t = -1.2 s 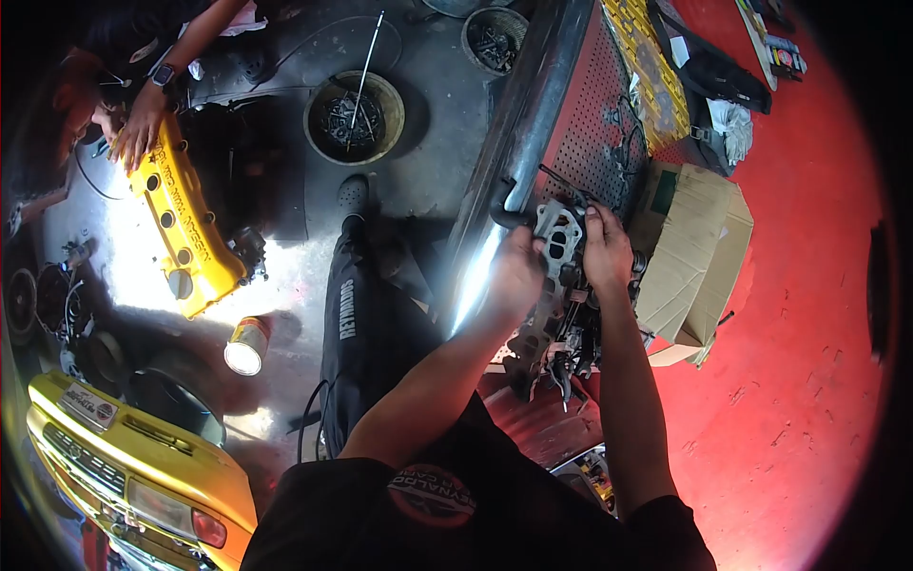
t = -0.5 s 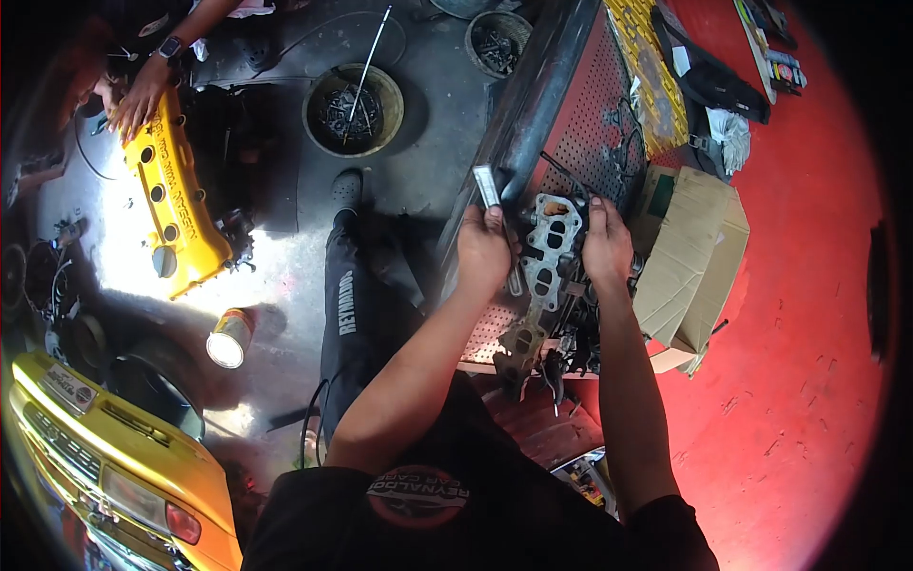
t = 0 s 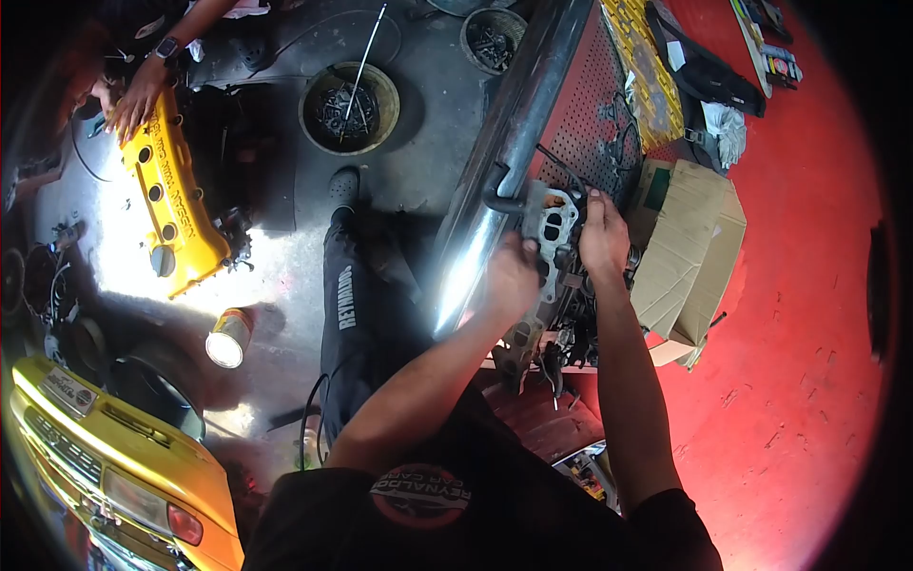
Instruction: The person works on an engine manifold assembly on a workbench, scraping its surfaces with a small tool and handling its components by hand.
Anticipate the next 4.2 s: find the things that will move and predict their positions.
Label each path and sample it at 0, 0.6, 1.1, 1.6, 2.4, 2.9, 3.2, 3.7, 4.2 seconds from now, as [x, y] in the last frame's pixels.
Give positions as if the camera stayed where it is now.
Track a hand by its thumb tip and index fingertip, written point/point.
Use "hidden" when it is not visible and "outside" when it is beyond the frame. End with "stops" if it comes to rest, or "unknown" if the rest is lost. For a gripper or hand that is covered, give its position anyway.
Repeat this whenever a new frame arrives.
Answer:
metal engine intake manifold assembly: [558, 287] [555, 288] [557, 291] [580, 287] [588, 273] [571, 282] stops
flat metal scraper blade: [531, 223] [513, 229] [484, 203] [429, 164] [572, 128] [575, 149] [575, 149] hidden hidden
left hand: [534, 243]/[526, 249] [503, 237]/[501, 249] [498, 213]/[487, 212] [432, 184]/[429, 174] [569, 128]/[578, 129] [367, 174]/[365, 163] [290, 282]/[279, 274] [219, 363]/[213, 352] [216, 427]/[216, 424]
right hand: [598, 193]/[596, 189] [595, 192]/[594, 190] [587, 198]/[590, 192] [546, 207]/[555, 206] [535, 214]/[546, 212] [444, 269]/[451, 253] [430, 294]/[432, 267] [434, 348]/[431, 326] [381, 362]/[383, 354]

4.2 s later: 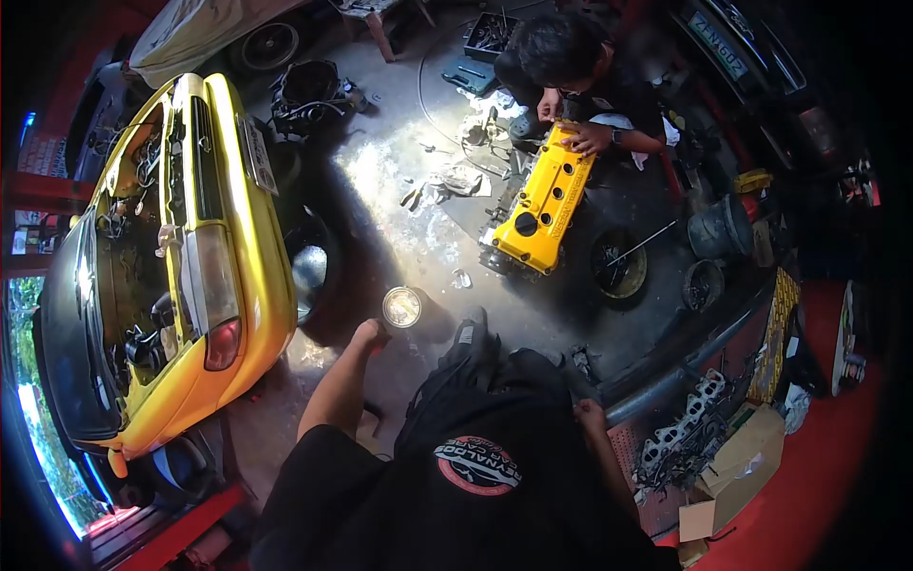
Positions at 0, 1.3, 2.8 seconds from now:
left hand: [387, 337]/[384, 336] [301, 225]/[303, 228] [300, 46]/[304, 47]
right hand: [574, 406]/[577, 403] [420, 198]/[428, 198] [433, 23]/[434, 25]

